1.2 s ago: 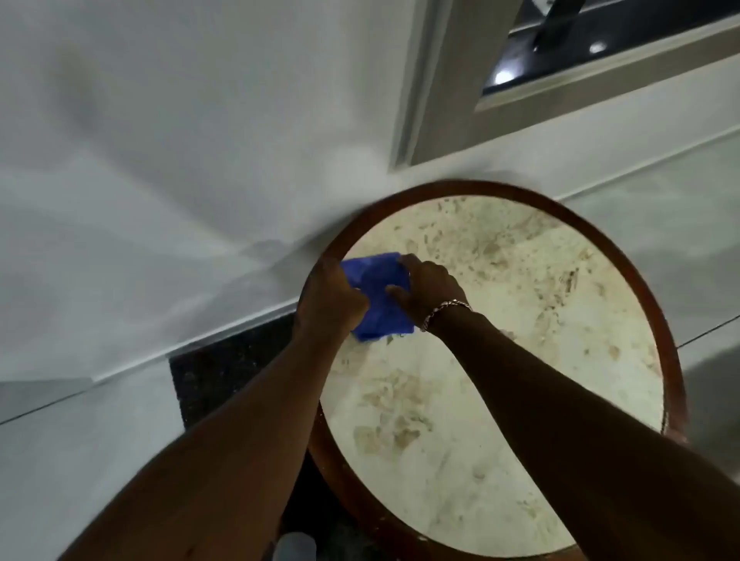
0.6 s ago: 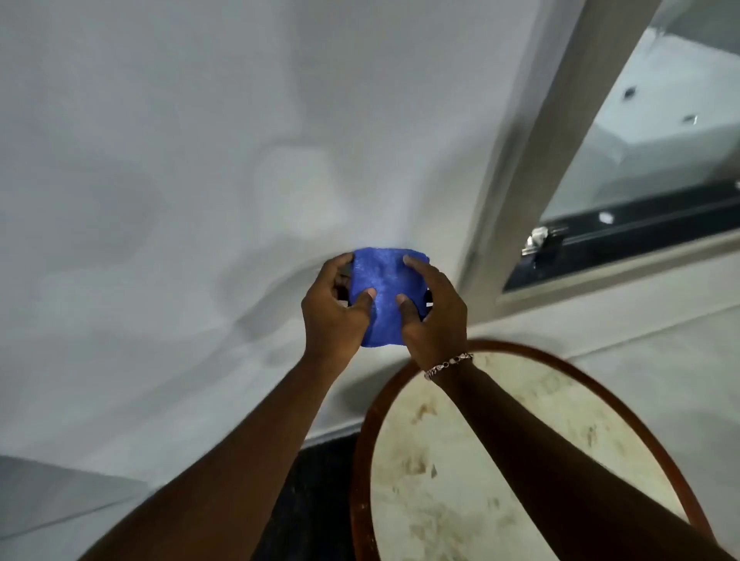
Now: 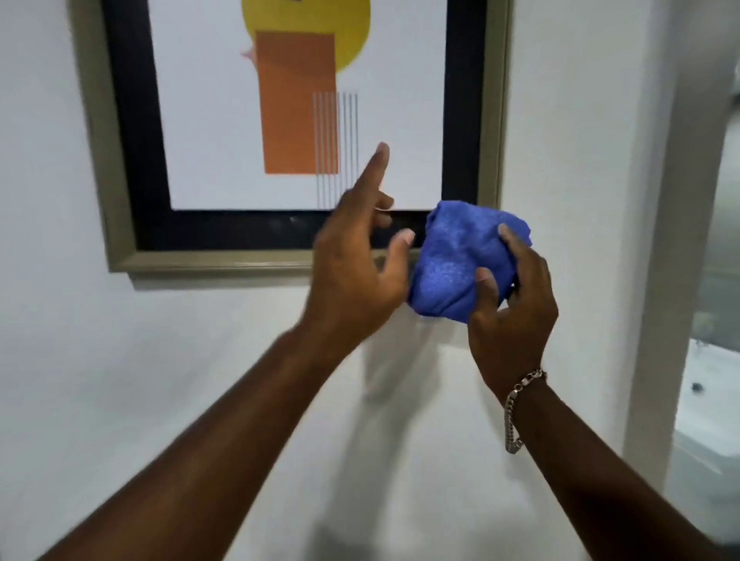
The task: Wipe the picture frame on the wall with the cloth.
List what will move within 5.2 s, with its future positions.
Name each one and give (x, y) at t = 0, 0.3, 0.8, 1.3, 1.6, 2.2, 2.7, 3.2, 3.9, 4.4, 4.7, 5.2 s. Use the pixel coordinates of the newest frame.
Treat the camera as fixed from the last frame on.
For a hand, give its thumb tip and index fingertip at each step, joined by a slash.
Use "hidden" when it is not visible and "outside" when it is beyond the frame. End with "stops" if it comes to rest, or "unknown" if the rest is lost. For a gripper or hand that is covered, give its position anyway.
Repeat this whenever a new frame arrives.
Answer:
blue folded cloth: (466, 259) (438, 243) (393, 242) (375, 243) (348, 241) (300, 249) (295, 246) (221, 254) (199, 248) (312, 247) (193, 258) (335, 261)
left hand: (403, 233)/(379, 153) (293, 166)/(301, 129) (275, 163)/(281, 87) (275, 173)/(280, 90) (267, 176)/(274, 93) (259, 155)/(238, 63) (256, 154)/(238, 58) (257, 155)/(237, 57) (265, 141)/(254, 42) (265, 142)/(253, 45) (246, 155)/(237, 69) (314, 281)/(296, 216)
right hand: (487, 271)/(503, 239) (443, 246)/(439, 218) (348, 242)/(381, 214) (334, 243)/(360, 217) (317, 241)/(342, 216) (270, 250)/(292, 221) (253, 245)/(271, 219) (180, 260)/(196, 227) (155, 253)/(171, 223) (281, 243)/(306, 218) (173, 270)/(184, 233) (339, 267)/(335, 218)

